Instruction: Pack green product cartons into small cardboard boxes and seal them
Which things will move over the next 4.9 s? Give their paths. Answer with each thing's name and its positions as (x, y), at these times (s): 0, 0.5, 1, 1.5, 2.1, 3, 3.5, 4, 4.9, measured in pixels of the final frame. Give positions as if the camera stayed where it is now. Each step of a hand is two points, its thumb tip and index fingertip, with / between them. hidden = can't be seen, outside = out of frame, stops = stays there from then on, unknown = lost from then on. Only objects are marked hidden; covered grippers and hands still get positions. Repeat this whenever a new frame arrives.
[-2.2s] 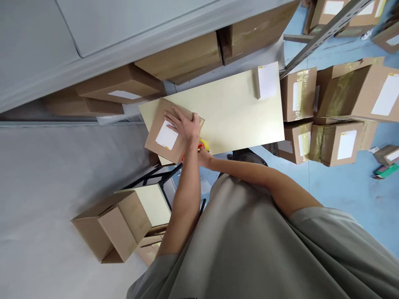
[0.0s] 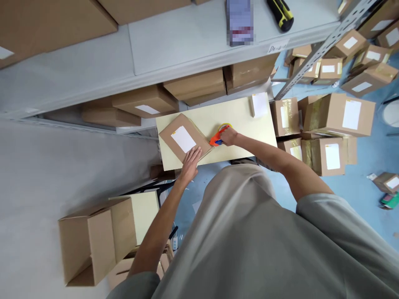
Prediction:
small cardboard box with white label: (184, 140) (185, 140) (184, 142) (179, 146) (182, 137) (188, 138) (207, 127) (231, 140) (218, 133)
orange and blue tape dispenser: (220, 135) (222, 138) (230, 117) (177, 31) (185, 33) stops
left hand: (195, 169)/(202, 149) (196, 168)/(203, 148) (199, 159)/(204, 146) (196, 73)/(180, 35) (196, 145)/(195, 134) (188, 122)/(182, 117) (186, 125)/(183, 126) (214, 145)/(212, 148) (198, 149)/(199, 145)
right hand: (223, 142)/(224, 139) (216, 148)/(217, 145) (225, 123)/(229, 122) (178, 45)/(185, 39) (211, 121)/(207, 118) (216, 152)/(214, 149) (234, 138)/(228, 132) unknown

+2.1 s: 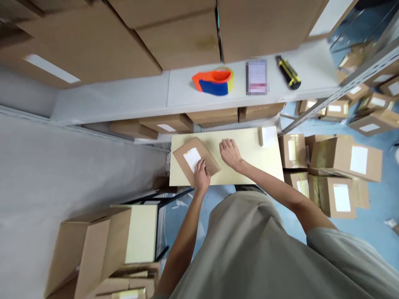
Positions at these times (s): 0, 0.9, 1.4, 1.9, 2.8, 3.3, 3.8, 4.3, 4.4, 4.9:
small cardboard box with white label: (195, 160) (200, 160) (219, 154) (239, 168) (228, 158) (229, 153) stops
white adhesive label: hidden hidden hidden hidden hidden hidden hidden (268, 130) (271, 136) (267, 139)
left hand: (206, 167)/(206, 157) (202, 145)/(197, 140) (200, 148)/(197, 148) (222, 170)/(220, 171) (207, 170)/(208, 167) (229, 140)/(232, 135) (252, 137)/(258, 135) (257, 137)/(262, 130) (259, 139)/(265, 135) (260, 144)/(264, 143)
right hand: (223, 148)/(220, 144) (224, 176)/(222, 172) (242, 167)/(237, 159) unknown

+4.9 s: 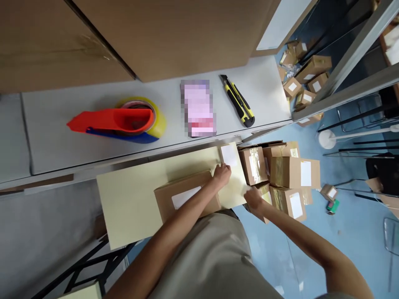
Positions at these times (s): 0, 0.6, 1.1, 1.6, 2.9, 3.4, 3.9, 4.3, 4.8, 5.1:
white adhesive label: (230, 171) (225, 189) (202, 188) (182, 257) outside (199, 298) (201, 266) (194, 267) outside outside
left hand: (223, 173)/(228, 167) (213, 192)/(213, 194) (199, 199)/(197, 199) (182, 276)/(185, 260) outside outside unknown
right hand: (249, 196)/(246, 201) (233, 175)/(234, 176) (209, 188)/(202, 185) (188, 270)/(179, 267) outside outside/(218, 295) (208, 280)/(212, 272) outside/(193, 294) outside/(192, 294) outside

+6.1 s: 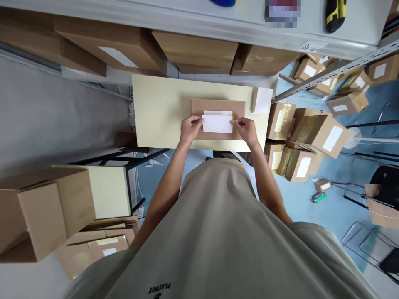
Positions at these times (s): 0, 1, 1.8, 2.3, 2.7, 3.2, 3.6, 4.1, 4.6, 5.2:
small cardboard box with white label: (218, 117) (218, 117) (218, 117) (218, 117) (218, 117) (218, 117) (218, 117) (217, 119) (218, 119) (232, 149)
white adhesive label: (218, 124) (217, 123) (216, 120) (216, 118) (217, 114) (216, 114) (216, 115) (219, 116) (214, 111) (222, 109)
left hand: (204, 119)/(203, 120) (204, 116)/(204, 116) (204, 115)/(204, 115) (204, 115)/(204, 115) (204, 114)/(205, 115) (205, 113)/(205, 115) (204, 114)/(205, 116) (203, 113)/(201, 108) (206, 115)/(198, 103) (214, 145)/(208, 134)
right hand: (229, 118)/(233, 126) (231, 116)/(232, 121) (230, 115)/(233, 120) (230, 114)/(232, 120) (229, 114)/(232, 118) (228, 113)/(231, 119) (228, 115)/(231, 111) (195, 133)/(203, 113) (204, 134)/(210, 116) (249, 165)/(253, 150)

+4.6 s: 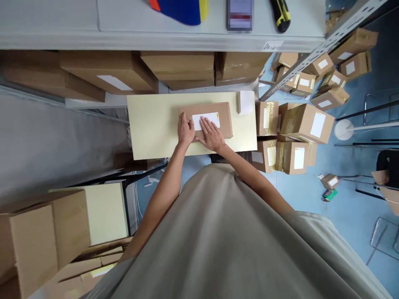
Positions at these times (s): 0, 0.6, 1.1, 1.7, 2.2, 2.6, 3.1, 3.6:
small cardboard box with white label: (206, 121) (221, 143) (296, 203) (291, 198) (256, 170) (256, 170) hidden hidden
white adhesive label: (206, 120) (213, 117) (276, 173) (265, 176) (260, 174) (260, 174) hidden hidden
left hand: (195, 118)/(187, 109) (204, 142)/(198, 134) (289, 209)/(285, 191) (296, 202)/(286, 194) (266, 183)/(257, 183) (214, 194)/(210, 190) (130, 250)/(132, 238) (113, 298)/(121, 286)
right hand: (194, 136)/(199, 119) (241, 158)/(244, 145) (321, 227)/(307, 214) (300, 198)/(302, 200) (287, 185)/(286, 182) (264, 183)/(263, 182) (160, 192)/(164, 181) (83, 276)/(97, 258)

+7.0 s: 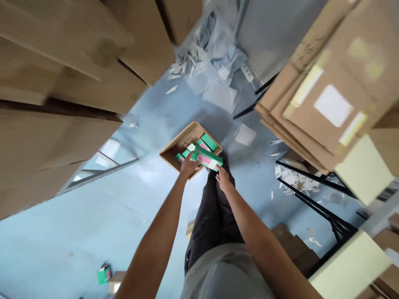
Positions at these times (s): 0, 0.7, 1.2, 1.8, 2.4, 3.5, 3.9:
green product carton: (207, 158) (348, 235) outside outside outside outside outside
left hand: (203, 161)/(195, 149) (342, 243)/(341, 205) outside outside outside outside outside
right hand: (217, 165)/(218, 166) (348, 256)/(335, 239) outside outside outside outside outside

